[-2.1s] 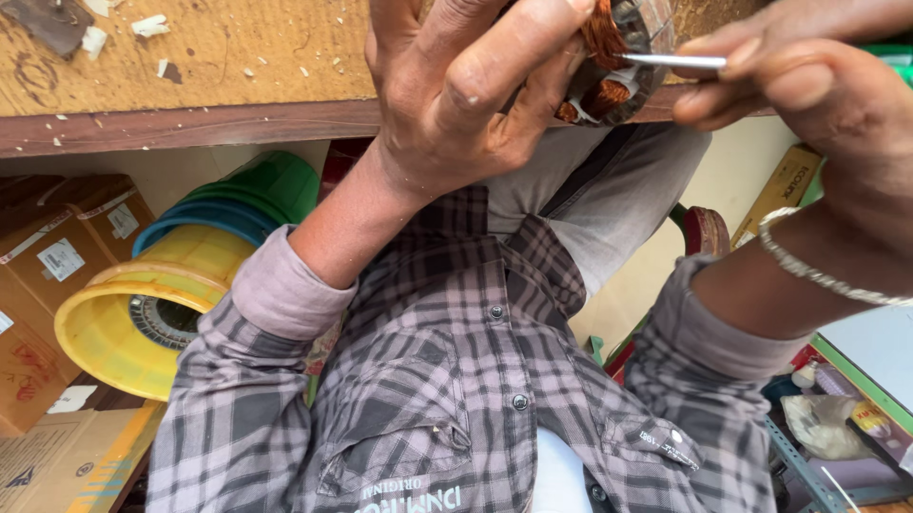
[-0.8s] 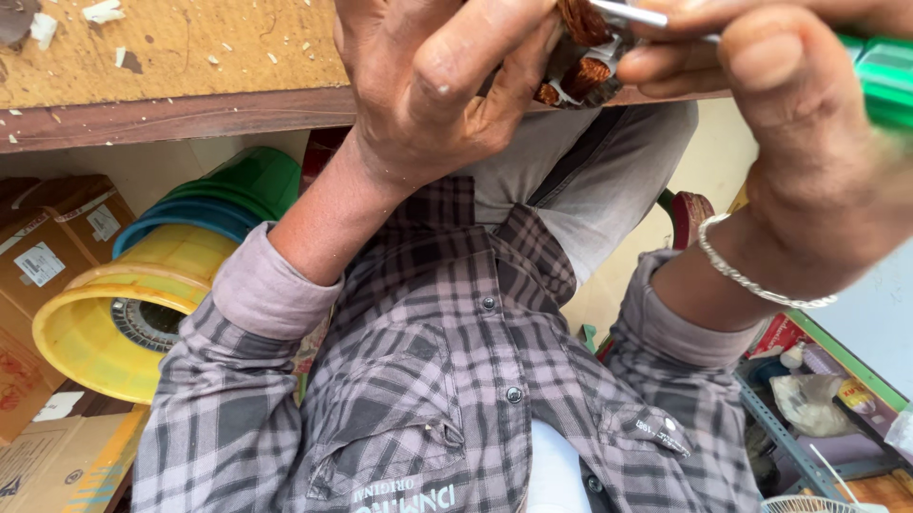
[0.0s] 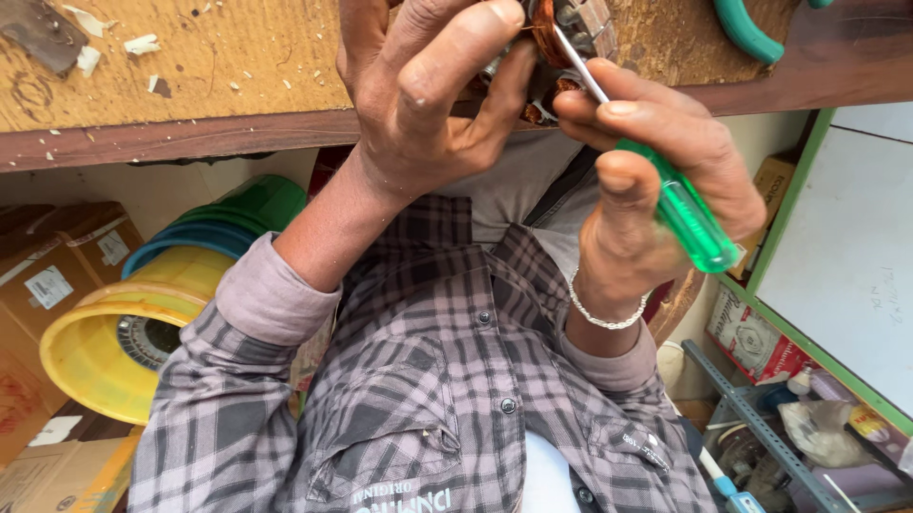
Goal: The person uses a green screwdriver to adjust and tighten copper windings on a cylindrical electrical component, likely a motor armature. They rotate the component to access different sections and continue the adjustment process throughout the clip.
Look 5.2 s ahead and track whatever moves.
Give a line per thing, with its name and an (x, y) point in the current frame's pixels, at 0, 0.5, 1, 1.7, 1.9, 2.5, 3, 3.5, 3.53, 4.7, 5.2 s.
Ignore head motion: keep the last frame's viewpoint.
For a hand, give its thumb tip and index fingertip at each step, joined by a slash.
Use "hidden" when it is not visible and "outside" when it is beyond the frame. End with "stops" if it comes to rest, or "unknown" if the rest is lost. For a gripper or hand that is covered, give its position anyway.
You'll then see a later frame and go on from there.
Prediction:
green-handled screwdriver: (645, 161) (642, 166) (710, 145) (673, 127) (673, 125) (676, 120) (667, 123) (707, 106) (712, 108) outside outside
round motor armature with copper windings and shaft: (553, 50) (554, 34) (559, 38) (581, 11) (582, 10) (580, 13) (573, 19) (575, 22) (577, 22) outside outside
left hand: (523, 40)/(488, 33) (545, 110)/(477, 18) (529, 23)/(517, 8) (542, 24)/outside outside (521, 51)/(522, 32) (522, 67)/(517, 48) (524, 22)/(526, 3) (526, 23)/outside (477, 29)/outside (498, 38)/outside
right hand: (616, 177)/(625, 106) (628, 193)/(628, 121) (719, 185)/(701, 97) (671, 161)/(644, 84) (665, 159)/(640, 81) (669, 158)/(643, 80) (665, 163)/(644, 80) (791, 134)/(693, 84) (795, 136)/(698, 88) outside outside

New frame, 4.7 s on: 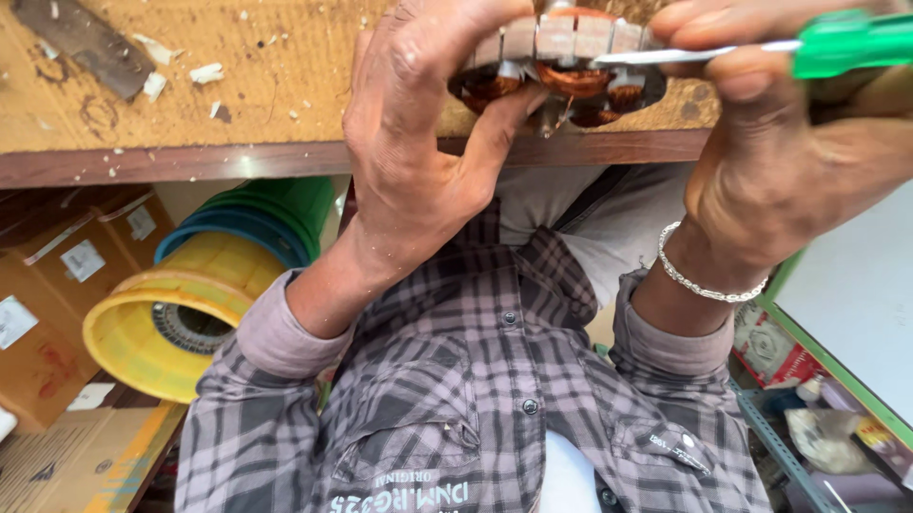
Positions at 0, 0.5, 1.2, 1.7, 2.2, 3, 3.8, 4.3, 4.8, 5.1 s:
green-handled screwdriver: (810, 50) (854, 47) (794, 121) (789, 168) (727, 249) (723, 243) (733, 215) (687, 239) (677, 214) (682, 211)
round motor armature with copper windings and shaft: (559, 64) (577, 44) (564, 99) (569, 97) (569, 109) (576, 98) (579, 109) (558, 119) (563, 125) (570, 124)
left hand: (524, 85)/(495, 21) (544, 96)/outside (547, 114)/(585, 45) (534, 105)/(585, 53) (535, 113)/(576, 64) (555, 109)/(582, 48) (541, 118)/(586, 58) (543, 130)/(571, 65) (539, 130)/(574, 75) (536, 127)/(578, 77)
right hand: (738, 67)/(751, 31) (781, 75)/outside (712, 91)/(778, 67) (689, 127)/(755, 115) (643, 191)/(708, 188) (645, 174)/(707, 166) (622, 154)/(671, 150) (600, 190)/(662, 181) (630, 199)/(660, 179) (628, 194)/(659, 181)

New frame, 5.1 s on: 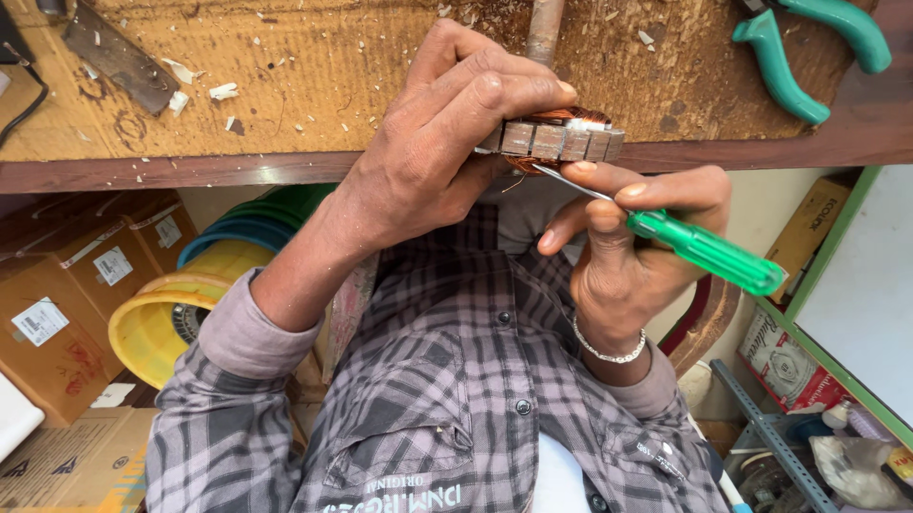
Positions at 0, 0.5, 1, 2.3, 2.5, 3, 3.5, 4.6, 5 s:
green-handled screwdriver: (659, 228) (649, 233) (653, 231) (841, 147) (793, 129) (759, 136) (756, 139) (778, 124) (785, 101)
round motor armature with copper windings and shaft: (545, 141) (548, 146) (552, 140) (548, 101) (546, 97) (522, 98) (521, 100) (538, 89) (549, 91)
left hand: (515, 143)/(548, 97) (527, 148)/(560, 101) (524, 141)/(564, 93) (523, 148)/(488, 89) (538, 142)/(499, 113) (507, 129)/(484, 122) (512, 143)/(487, 132) (523, 109)/(529, 105) (530, 124)/(537, 126)
right hand: (604, 211)/(638, 197) (607, 220)/(627, 205) (610, 214)/(625, 191) (794, 148)/(767, 121) (747, 122)/(724, 104) (717, 126)/(697, 107) (715, 144)/(698, 109) (719, 137)/(731, 85) (723, 132)/(725, 90)

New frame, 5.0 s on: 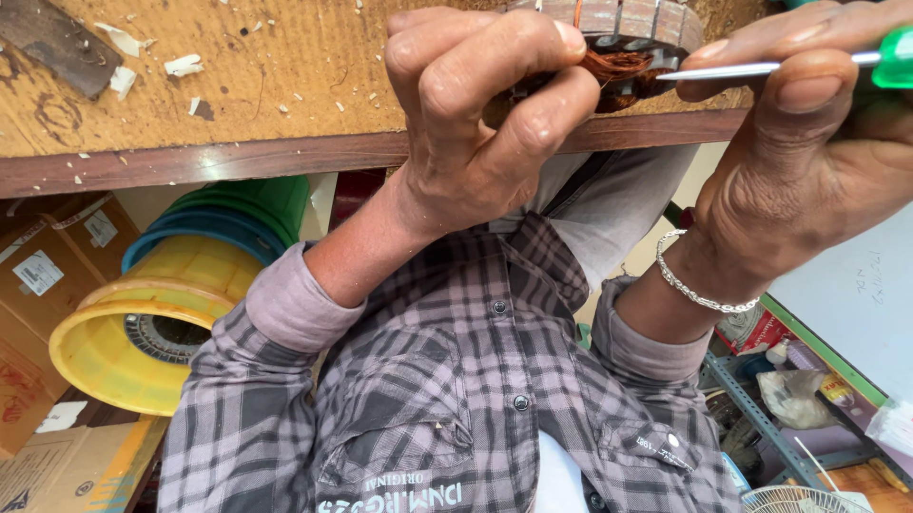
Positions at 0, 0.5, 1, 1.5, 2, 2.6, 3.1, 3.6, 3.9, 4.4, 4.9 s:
green-handled screwdriver: (885, 60) (876, 63) (880, 60) (856, 105) (807, 143) (780, 160) (737, 163) (807, 110) (830, 110) (818, 49) outside
round motor armature with copper windings and shaft: (611, 50) (609, 49) (612, 63) (599, 68) (593, 68) (584, 69) (583, 75) (602, 71) (602, 78) (621, 76) (608, 31)
left hand: (578, 91)/(599, 91) (589, 77)/(606, 85) (569, 80)/(620, 108) (565, 80)/(602, 90) (550, 79)/(578, 80) (536, 56)/(546, 50) (545, 60)/(551, 52) (554, 65)/(570, 47) (548, 71)/(569, 52) (554, 67)/(572, 50) (577, 58)/(593, 85)
right hand: (817, 95)/(798, 50) (817, 89)/(785, 61) (816, 75)/(779, 53) (758, 102)/(779, 72) (700, 110)/(767, 79) (688, 124)/(750, 85) (646, 112)/(711, 77) (699, 64)/(712, 73) (720, 75)/(716, 101) (776, 108)/(769, 114) (811, 28)/(801, 32)

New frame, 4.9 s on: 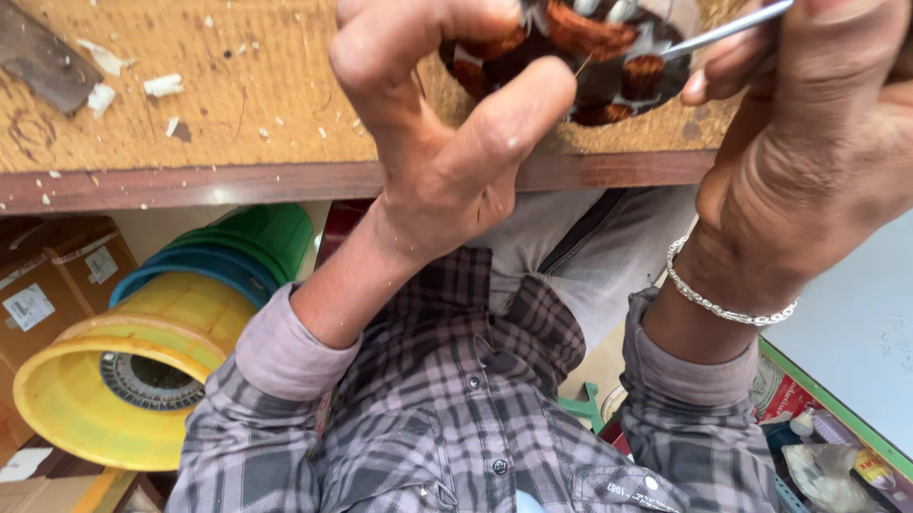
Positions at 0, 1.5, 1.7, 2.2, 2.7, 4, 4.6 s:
green-handled screwdriver: (763, 14) outside outside (737, 273) (682, 279) (784, 286) (821, 222)
round motor armature with copper windings and shaft: (578, 46) (563, 38) (568, 47) (589, 171) (554, 184) (554, 131) (501, 121)
left hand: (555, 79)/(568, 97) (480, 76)/(450, 32) (548, 75)/outside (540, 189)/(531, 184) (512, 190)/(528, 185) (508, 140)/(493, 83) (462, 127)/(439, 69)
right hand: (771, 46)/(765, 55) outside/(861, 74) (893, 163)/(827, 168) (711, 268)/(712, 245) (583, 243)/(614, 238) (773, 303)/(802, 261) (790, 235)/(793, 186)

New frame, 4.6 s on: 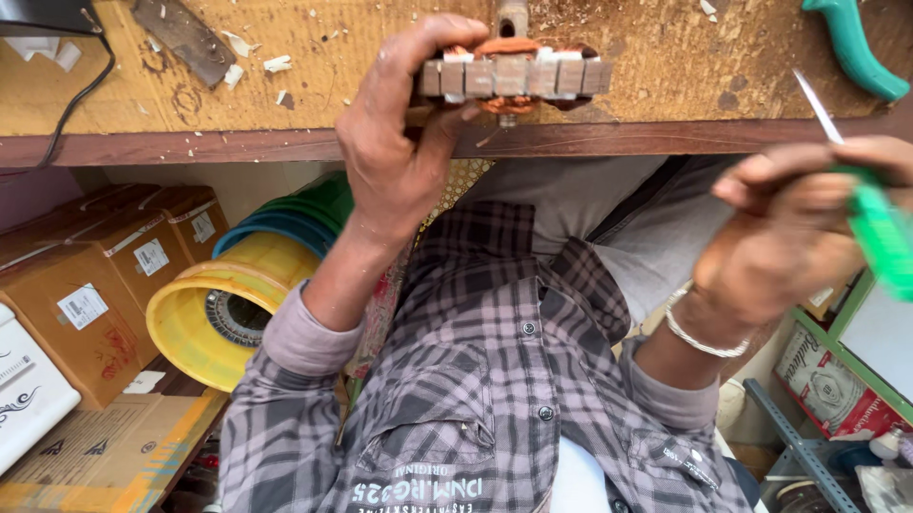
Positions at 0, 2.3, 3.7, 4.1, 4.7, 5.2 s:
green-handled screwdriver: (860, 188) (732, 188) (816, 72) outside (628, 123) (778, 106)
round motor armature with copper windings and shaft: (511, 77) (645, 106) outside outside (463, 76) (463, 76)
right hand: (822, 201)/(836, 151) (710, 149)/(716, 149) (758, 7)/outside outside (567, 119)/(617, 84) (782, 154)/(742, 66)

